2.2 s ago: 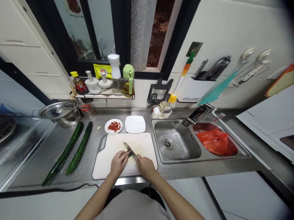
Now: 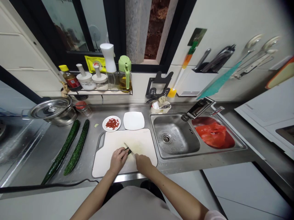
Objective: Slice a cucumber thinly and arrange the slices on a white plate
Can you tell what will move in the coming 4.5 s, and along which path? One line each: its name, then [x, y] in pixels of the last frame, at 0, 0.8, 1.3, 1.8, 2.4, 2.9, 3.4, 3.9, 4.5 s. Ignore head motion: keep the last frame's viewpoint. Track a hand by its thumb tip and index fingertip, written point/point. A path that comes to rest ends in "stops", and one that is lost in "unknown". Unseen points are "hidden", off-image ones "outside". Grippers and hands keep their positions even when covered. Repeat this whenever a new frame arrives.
kitchen knife with black handle: [131, 152] [130, 150] [129, 150] [130, 151] [131, 150] [136, 147] [138, 150] [138, 150] [142, 146]
thin cucumber slice: hidden hidden hidden hidden hidden [133, 144] [131, 145] [130, 145] [109, 137]
left hand: [127, 153]/[129, 150] [127, 153]/[129, 150] [127, 153]/[129, 150] [127, 153]/[128, 150] [127, 153]/[128, 150] [124, 151]/[123, 147] [129, 146]/[129, 141] [130, 145]/[130, 143] [107, 138]/[106, 136]
right hand: [139, 161]/[136, 158] [136, 157]/[134, 156] [135, 156]/[134, 156] [136, 158]/[134, 156] [137, 156]/[136, 156] [143, 152]/[142, 150] [142, 155]/[141, 146] [143, 153]/[141, 145] [150, 153]/[148, 144]

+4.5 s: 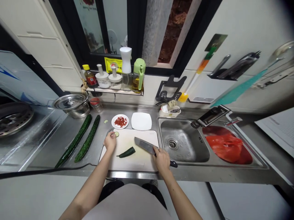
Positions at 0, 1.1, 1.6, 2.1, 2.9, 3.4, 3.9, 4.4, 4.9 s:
kitchen knife with black handle: [148, 147] [148, 148] [142, 144] [138, 149] [139, 157] [138, 154] [134, 149] [135, 149] [133, 147]
left hand: [115, 135]/[114, 133] [118, 133]/[116, 131] [130, 150]/[131, 147] [132, 154]/[134, 150] stops
right hand: [155, 155]/[154, 146] [155, 155]/[154, 149] [147, 152]/[147, 153] [143, 157]/[142, 156] [146, 165]/[144, 164] [144, 163]/[143, 163] [139, 156]/[138, 156] [140, 159]/[139, 158] [139, 156]/[137, 156]

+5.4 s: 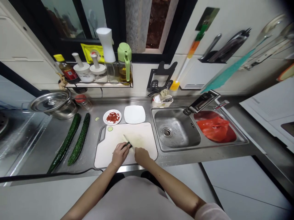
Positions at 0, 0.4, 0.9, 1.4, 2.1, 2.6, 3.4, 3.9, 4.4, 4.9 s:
kitchen knife with black handle: [131, 145] [130, 144] [130, 142] [128, 141] [131, 144] [130, 141] [139, 142] [141, 143] [143, 137] [143, 137]
short cut cucumber piece: [126, 146] [126, 146] [124, 149] [123, 151] [124, 150] [126, 152] [114, 153] stops
thin cucumber slice: hidden hidden hidden hidden hidden hidden [133, 138] [133, 139] [119, 132] [113, 128]
left hand: [128, 148]/[131, 145] [128, 148]/[131, 144] [128, 148]/[130, 144] [127, 148]/[130, 144] [128, 148]/[130, 144] [128, 147]/[130, 144] [130, 139]/[130, 135] [133, 137]/[133, 137] [118, 132]/[117, 133] [111, 128]/[110, 127]
right hand: [137, 152]/[136, 152] [136, 151]/[135, 151] [135, 150]/[134, 149] [134, 148]/[132, 148] [137, 151]/[135, 151] [134, 146]/[134, 147] [145, 145]/[142, 138] [146, 145]/[143, 139] [151, 143]/[149, 136] [151, 144]/[149, 137]

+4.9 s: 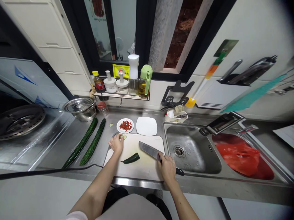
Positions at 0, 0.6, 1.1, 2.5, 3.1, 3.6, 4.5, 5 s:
kitchen knife with black handle: [153, 152] [152, 152] [152, 152] [142, 158] [142, 159] [145, 165] [142, 161] [139, 156]
short cut cucumber piece: [132, 159] [132, 159] [132, 159] [139, 163] [140, 160] stops
left hand: [123, 137]/[122, 135] [123, 137]/[123, 135] [124, 140]/[124, 138] [136, 161]/[139, 157] stops
right hand: [161, 161]/[159, 153] [161, 161]/[159, 153] [160, 161]/[158, 152] [148, 166]/[147, 167] [148, 169]/[147, 168] [153, 176]/[150, 176] [149, 170]/[147, 169] [145, 164]/[143, 164]

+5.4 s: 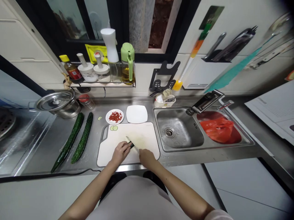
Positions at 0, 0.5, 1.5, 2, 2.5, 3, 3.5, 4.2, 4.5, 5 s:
kitchen knife with black handle: [135, 147] [134, 146] [133, 145] [132, 143] [133, 145] [130, 141] [135, 146] [140, 143] [140, 144] [141, 145]
short cut cucumber piece: [129, 146] [128, 145] [127, 145] [127, 152] [125, 151] [125, 154] [126, 154] [125, 157] [125, 161] [112, 161]
left hand: [129, 147]/[132, 143] [129, 147]/[132, 143] [129, 147]/[132, 143] [129, 147]/[132, 143] [129, 146]/[131, 143] [129, 146]/[131, 143] [129, 146]/[132, 143] [129, 147]/[130, 143] [126, 143]/[126, 139] [133, 141]/[133, 137]
right hand: [141, 154]/[140, 153] [140, 153]/[139, 153] [139, 152]/[138, 152] [138, 150]/[137, 150] [139, 152]/[138, 152] [136, 148]/[134, 147] [141, 154]/[140, 154] [148, 149]/[145, 147] [148, 150]/[146, 143] [146, 150]/[145, 141]

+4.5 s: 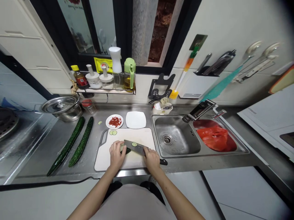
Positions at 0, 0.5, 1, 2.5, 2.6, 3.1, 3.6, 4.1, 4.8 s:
kitchen knife with black handle: [138, 149] [139, 150] [141, 148] [143, 143] [143, 144] [144, 141] [142, 137] [139, 139] [134, 148]
short cut cucumber piece: [126, 151] [116, 150] [116, 150] [116, 150] [116, 150] [116, 150] [120, 148] [124, 149] [128, 146]
thin cucumber slice: [134, 144] [132, 144] [133, 143] [117, 132] stops
left hand: [125, 146]/[125, 142] [132, 145]/[132, 141] [131, 143]/[132, 142] [116, 132]/[115, 131] [116, 132]/[116, 132] [113, 136]/[112, 134] [120, 146]/[120, 143] [126, 152]/[128, 147] [127, 151]/[130, 147]
right hand: [145, 155]/[144, 148] [144, 154]/[143, 146] [146, 153]/[146, 145] [151, 151]/[149, 144] [150, 151]/[149, 145] [149, 148]/[148, 145] [145, 143]/[144, 142] [143, 147]/[143, 148] [139, 154]/[139, 155]

